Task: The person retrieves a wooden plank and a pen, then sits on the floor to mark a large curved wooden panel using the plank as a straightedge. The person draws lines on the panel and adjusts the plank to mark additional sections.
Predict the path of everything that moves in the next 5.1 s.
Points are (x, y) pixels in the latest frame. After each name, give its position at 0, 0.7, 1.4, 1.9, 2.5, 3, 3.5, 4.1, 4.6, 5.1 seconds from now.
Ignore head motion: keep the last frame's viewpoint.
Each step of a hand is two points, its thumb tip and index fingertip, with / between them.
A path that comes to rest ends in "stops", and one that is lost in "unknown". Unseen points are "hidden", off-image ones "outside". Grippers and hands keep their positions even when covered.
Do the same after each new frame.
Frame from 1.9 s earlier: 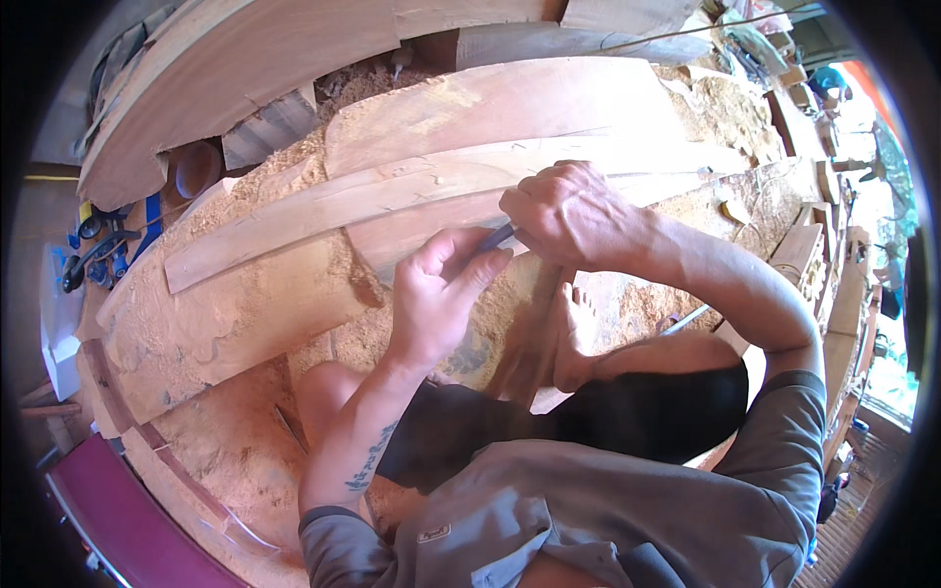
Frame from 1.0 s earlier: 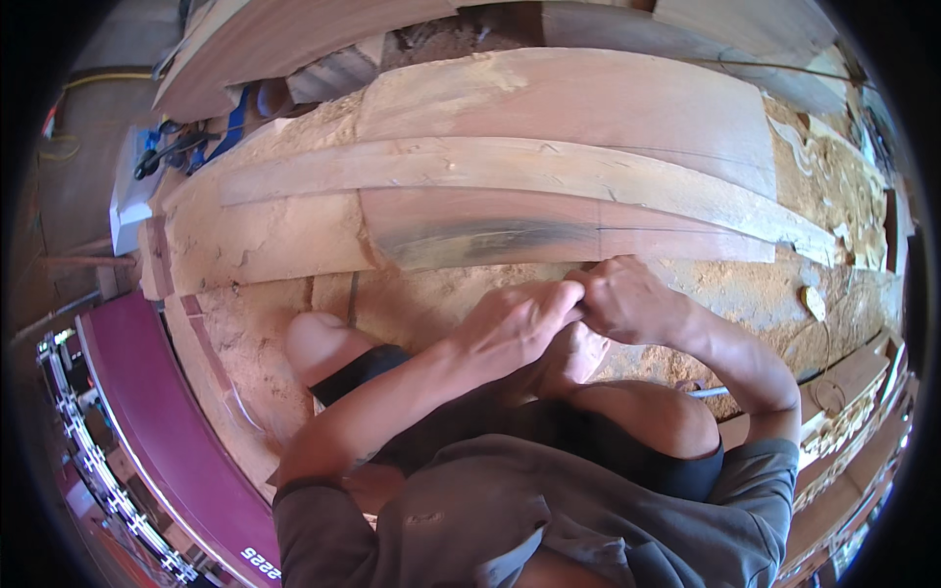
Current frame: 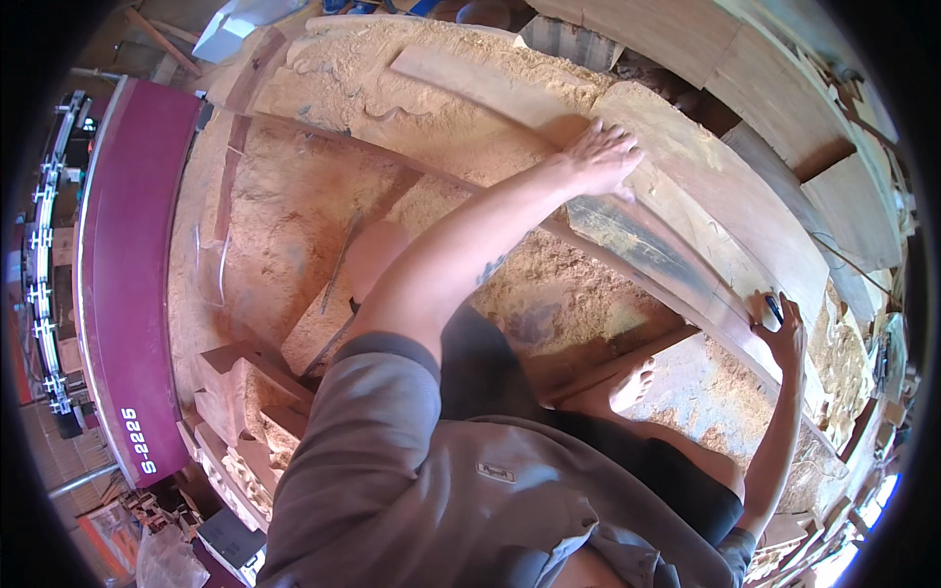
long wooden plank: (669, 201) (574, 249) (607, 313) (605, 321) (609, 325) (561, 289) (557, 277) (567, 295) (604, 324) (597, 326)
blue and white pen: (773, 307) (755, 347) (745, 365) (750, 363) (751, 367) (759, 379) (762, 377) (755, 378) stops
left hand: (629, 199)/(636, 146) (418, 154)/(429, 161) (395, 159)/(406, 163) (392, 158)/(401, 160) (392, 157)/(403, 161) (417, 161)/(432, 161) (431, 164)/(439, 163) (410, 165)/(425, 165) (396, 155)/(407, 159) (397, 167)/(400, 163)
right hand: (758, 330)/(778, 293) (745, 363)/(755, 324) (742, 379)/(765, 342) (744, 375)/(763, 337) (745, 378)/(764, 339) (754, 388)/(770, 354) (753, 387)/(771, 353) (743, 384)/(764, 353) (742, 386)/(763, 347) (740, 383)/(759, 346)

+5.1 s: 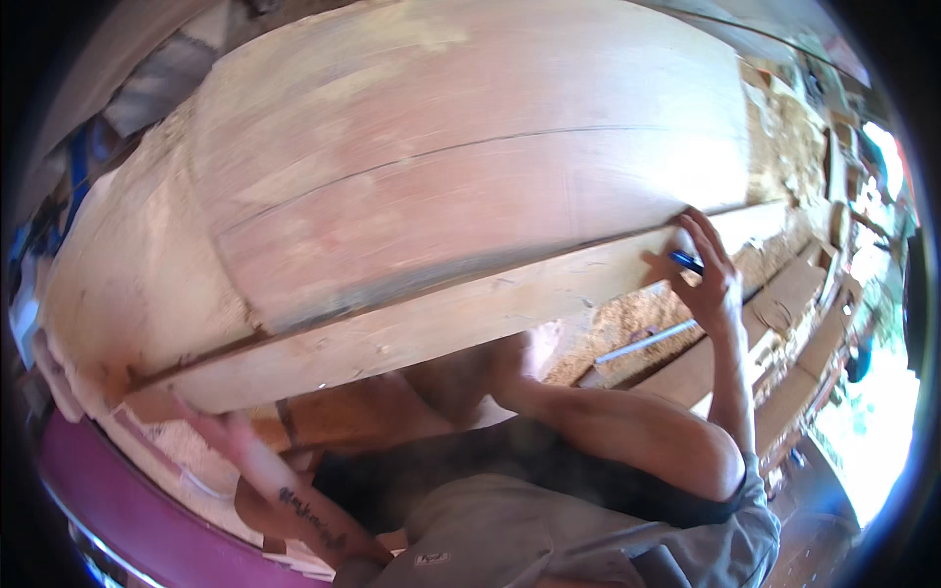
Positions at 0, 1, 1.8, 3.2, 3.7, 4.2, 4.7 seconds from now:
long wooden plank: (463, 313) (370, 313) (347, 336) (366, 330) (361, 334) (361, 324) (344, 316)
blue and white pen: (687, 263) (513, 233) (128, 366) (115, 362) (123, 371) (114, 327) (306, 314)
left hand: (180, 392)/(180, 368) (186, 371)/(192, 346) (195, 373)/(199, 352) (189, 378)/(195, 352) (184, 379)/(189, 353) (184, 374)/(190, 348) (181, 378)/(186, 357)
right hand: (678, 267)/(684, 216) (411, 254)/(392, 133) (137, 375)/(138, 365) (135, 383)/(143, 355) (140, 393)/(142, 362) (121, 356)/(121, 336) (355, 375)/(284, 335)

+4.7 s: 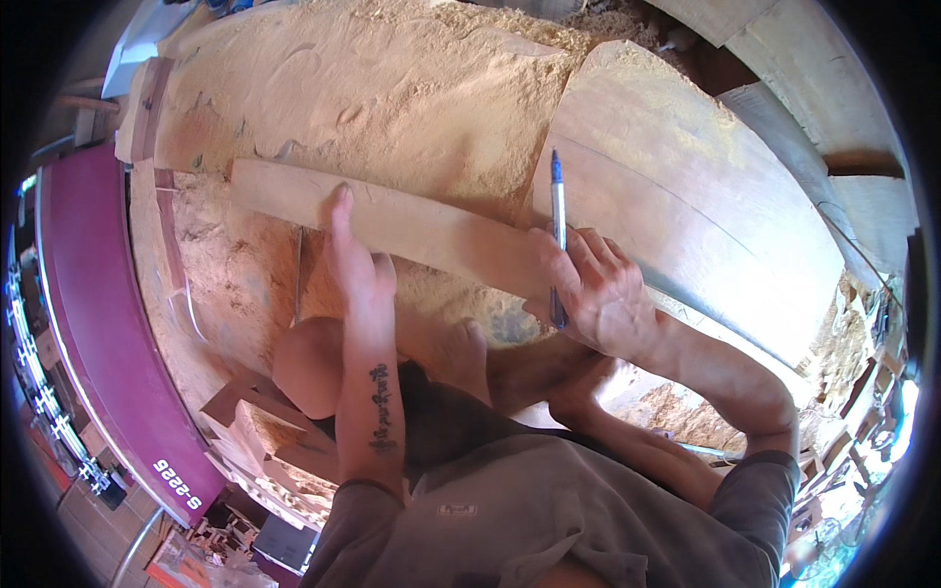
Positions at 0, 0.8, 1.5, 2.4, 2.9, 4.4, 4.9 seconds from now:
long wooden plank: (518, 262) (665, 316) (774, 341) (774, 341) hidden hidden hidden
blue and white pen: (559, 235) (746, 329) (822, 324) hidden hidden outside outside
left hand: (341, 195)/(346, 185) (332, 170)/(347, 159) (354, 141)/(367, 173) unknown
right hand: (541, 304)/(542, 235) (714, 345)/(745, 323) (794, 328)/(816, 316) unknown

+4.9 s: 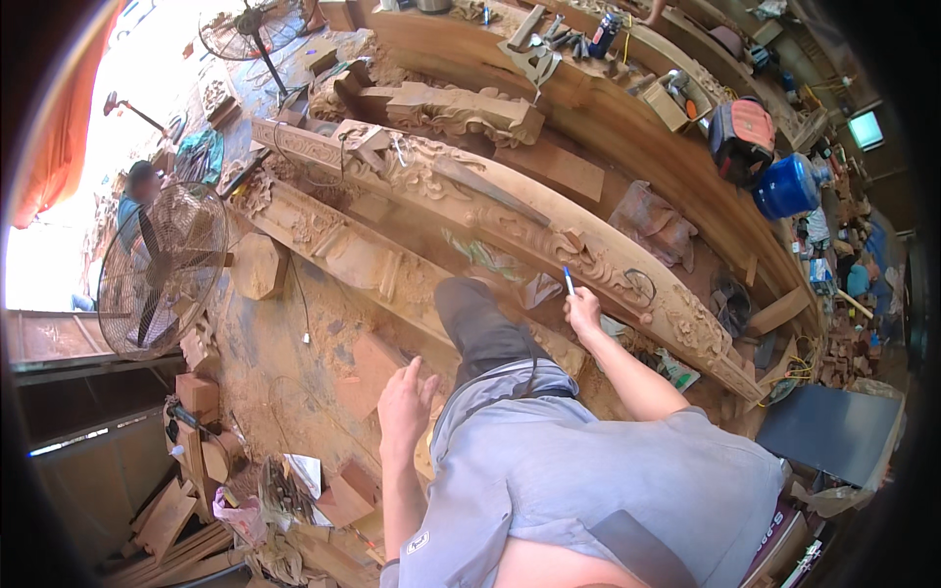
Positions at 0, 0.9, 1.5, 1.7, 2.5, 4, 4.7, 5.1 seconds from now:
blue and white pen: (570, 288) (514, 46) (505, 26) (508, 23) hidden hidden hidden hidden
left hand: (438, 379)/(419, 359) (361, 210)/(357, 217) (360, 235)/(364, 247) (366, 222)/(367, 234) (354, 174)/(367, 181) (511, 505)/(519, 494) (496, 566)/(500, 558) outside
right hand: (572, 296)/(569, 296) (507, 56)/(508, 56) (508, 19)/(515, 24) (511, 18)/(516, 23) (380, 184)/(379, 190) (362, 463)/(362, 462) outside outside

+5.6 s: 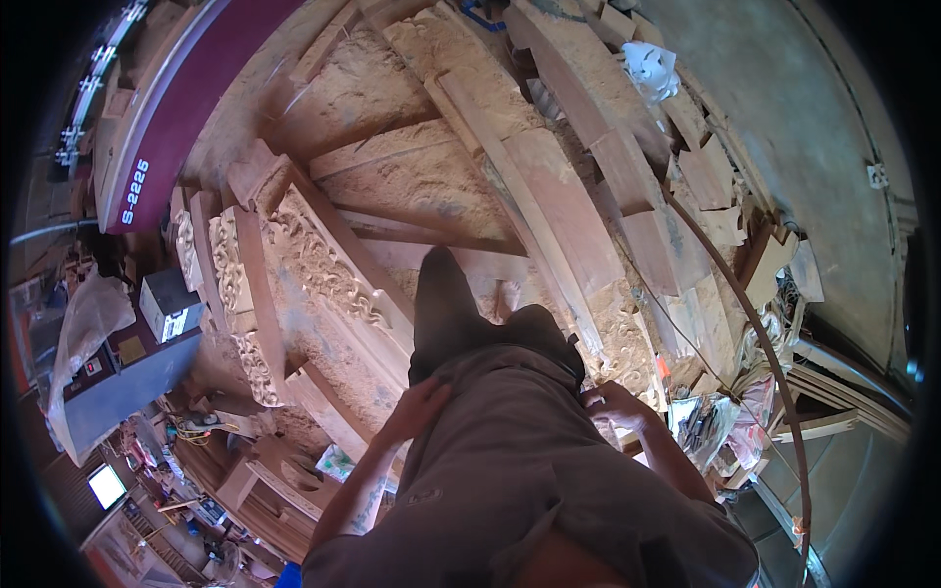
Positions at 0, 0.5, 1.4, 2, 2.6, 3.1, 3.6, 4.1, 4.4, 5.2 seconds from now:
white cigarette: hidden hidden hidden (542, 344) (478, 332) (426, 322) (409, 316) (431, 418) (449, 435) (455, 374)
left hand: (447, 389)/(445, 385) (402, 231)/(400, 231) (399, 213)/(413, 224) (455, 274)/(458, 271) (423, 290)/(431, 277) (451, 276)/(440, 284) (434, 290)/(423, 293) (455, 403)/(446, 402) (467, 417)/(457, 417) (450, 361)/(444, 366)
right hand: (581, 414)/(583, 415) (457, 280)/(466, 273) (437, 242)/(457, 220) (482, 299)/(495, 300) (440, 333)/(449, 335) (413, 300)/(425, 304) (409, 299)/(414, 293) (437, 410)/(445, 395) (455, 429)/(456, 414) (445, 368)/(444, 366)

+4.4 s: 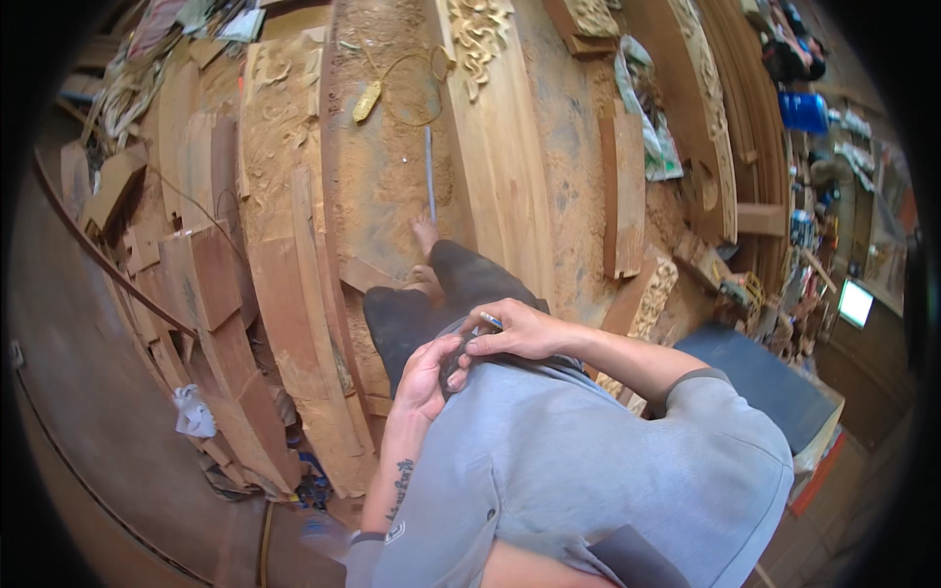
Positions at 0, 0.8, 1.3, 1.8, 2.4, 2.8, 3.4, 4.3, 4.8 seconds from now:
white cigarette: (491, 320) (468, 244) (490, 235) (493, 245) (492, 234) (491, 238) (494, 256) (490, 237) (518, 244)
left hand: (454, 337)/(466, 338) (463, 263)/(472, 264) (493, 255)/(496, 253) (494, 264)/(498, 260) (495, 263)/(498, 260) (491, 263)/(496, 261) (487, 267)/(492, 258) (488, 263)/(493, 259) (489, 265)/(498, 263)
right hand: (473, 351)/(467, 336) (472, 265)/(474, 256) (507, 253)/(495, 254) (508, 268)/(492, 263) (510, 254)/(502, 252) (505, 253)/(498, 254) (496, 251)/(489, 253) (497, 248)/(491, 249) (520, 242)/(510, 248)

